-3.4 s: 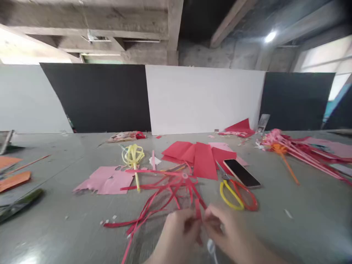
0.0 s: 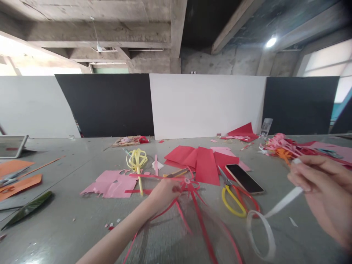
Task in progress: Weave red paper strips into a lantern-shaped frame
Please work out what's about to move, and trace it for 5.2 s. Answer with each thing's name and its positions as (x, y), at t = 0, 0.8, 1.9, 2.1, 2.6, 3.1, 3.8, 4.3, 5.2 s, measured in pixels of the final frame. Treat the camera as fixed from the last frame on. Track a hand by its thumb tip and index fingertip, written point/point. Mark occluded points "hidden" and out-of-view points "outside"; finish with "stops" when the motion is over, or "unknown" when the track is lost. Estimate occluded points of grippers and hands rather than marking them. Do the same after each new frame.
thin white tape roll: (261, 235) (262, 233) (263, 235) (257, 232) (235, 252) (243, 247) (247, 241) (247, 239) (250, 228)
left hand: (180, 193)/(182, 196) (189, 182)/(189, 191) unknown
right hand: (297, 167)/(298, 165) (286, 169)/(289, 169) (272, 173)/(271, 173) (257, 180)/(253, 179) (215, 212)/(212, 216) (224, 199)/(223, 203) (242, 191)/(238, 191) (242, 185)/(238, 187) (253, 175)/(246, 168)

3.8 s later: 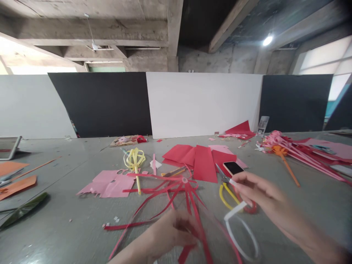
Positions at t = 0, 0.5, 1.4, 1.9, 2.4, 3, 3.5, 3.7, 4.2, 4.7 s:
thin white tape roll: (242, 236) (242, 234) (245, 224) (257, 244) (253, 241) (233, 248) (223, 247) (222, 248) (211, 222) (194, 213)
left hand: (197, 244)/(203, 238) (199, 257)/(205, 248) (192, 238)/(196, 213) (253, 228)/(252, 230) (250, 254)/(234, 220) (251, 243)/(248, 220) (240, 248)/(251, 223) (240, 252)/(255, 240) outside (227, 197)/(225, 194)
right hand: (237, 187)/(234, 188) (238, 181)/(234, 183) (248, 171)/(241, 165) (257, 171)/(255, 155) (260, 168)/(259, 152) (274, 158)/(268, 143) (260, 157)/(254, 159) (253, 160)/(249, 161) (254, 161)/(250, 153) (228, 211)/(217, 194)

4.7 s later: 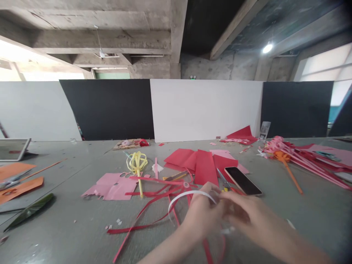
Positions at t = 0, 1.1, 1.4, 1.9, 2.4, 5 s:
red paper strip lantern frame: (175, 195) (175, 195) (175, 195) (175, 195) (175, 195) (180, 206)
thin white tape roll: (195, 216) (198, 186) (196, 185) (197, 191) (207, 190) (281, 259)
right hand: (228, 215)/(217, 198) (234, 195)/(229, 188) (233, 196)/(226, 190) (226, 205)/(228, 212) (228, 207)/(233, 215) outside

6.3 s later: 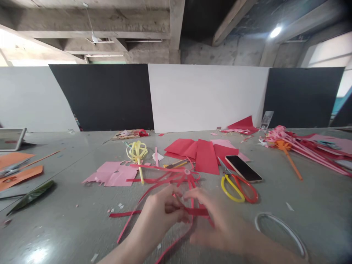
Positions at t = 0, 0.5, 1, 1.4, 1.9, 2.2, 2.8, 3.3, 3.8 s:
left hand: (185, 213)/(186, 198) (190, 208)/(187, 207) (187, 215)/(195, 216) (189, 212)/(190, 232) (188, 201)/(191, 215) (188, 203)/(190, 209) (190, 209)/(193, 217) stops
right hand: (190, 238)/(184, 199) (194, 209)/(191, 212) (194, 211)/(188, 214) (194, 215)/(189, 221) (194, 209)/(191, 214) (195, 208)/(191, 209) (193, 212)/(194, 210) stops

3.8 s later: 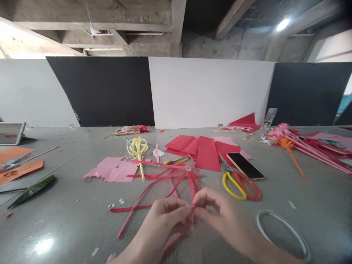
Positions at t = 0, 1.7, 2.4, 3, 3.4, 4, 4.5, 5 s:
left hand: (193, 206)/(196, 215) (196, 242)/(195, 235) (184, 205)/(178, 215) outside unknown
right hand: (194, 209)/(194, 208) (212, 221)/(201, 227) (207, 221)/(206, 209) (230, 163)/(227, 166) (232, 163)/(228, 164) (230, 166)/(228, 167) (228, 167)/(226, 168) (211, 192)/(209, 196)

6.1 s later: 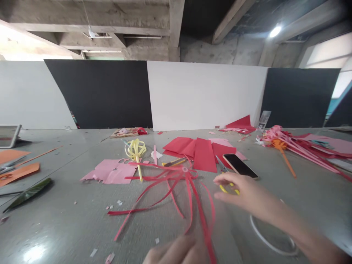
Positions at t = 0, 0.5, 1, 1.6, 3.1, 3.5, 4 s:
right hand: (215, 194)/(213, 184) (204, 187)/(210, 191) (209, 205)/(216, 203) (209, 208)/(214, 210) (206, 225)/(209, 224) (207, 224)/(210, 223) (211, 220)/(214, 218)

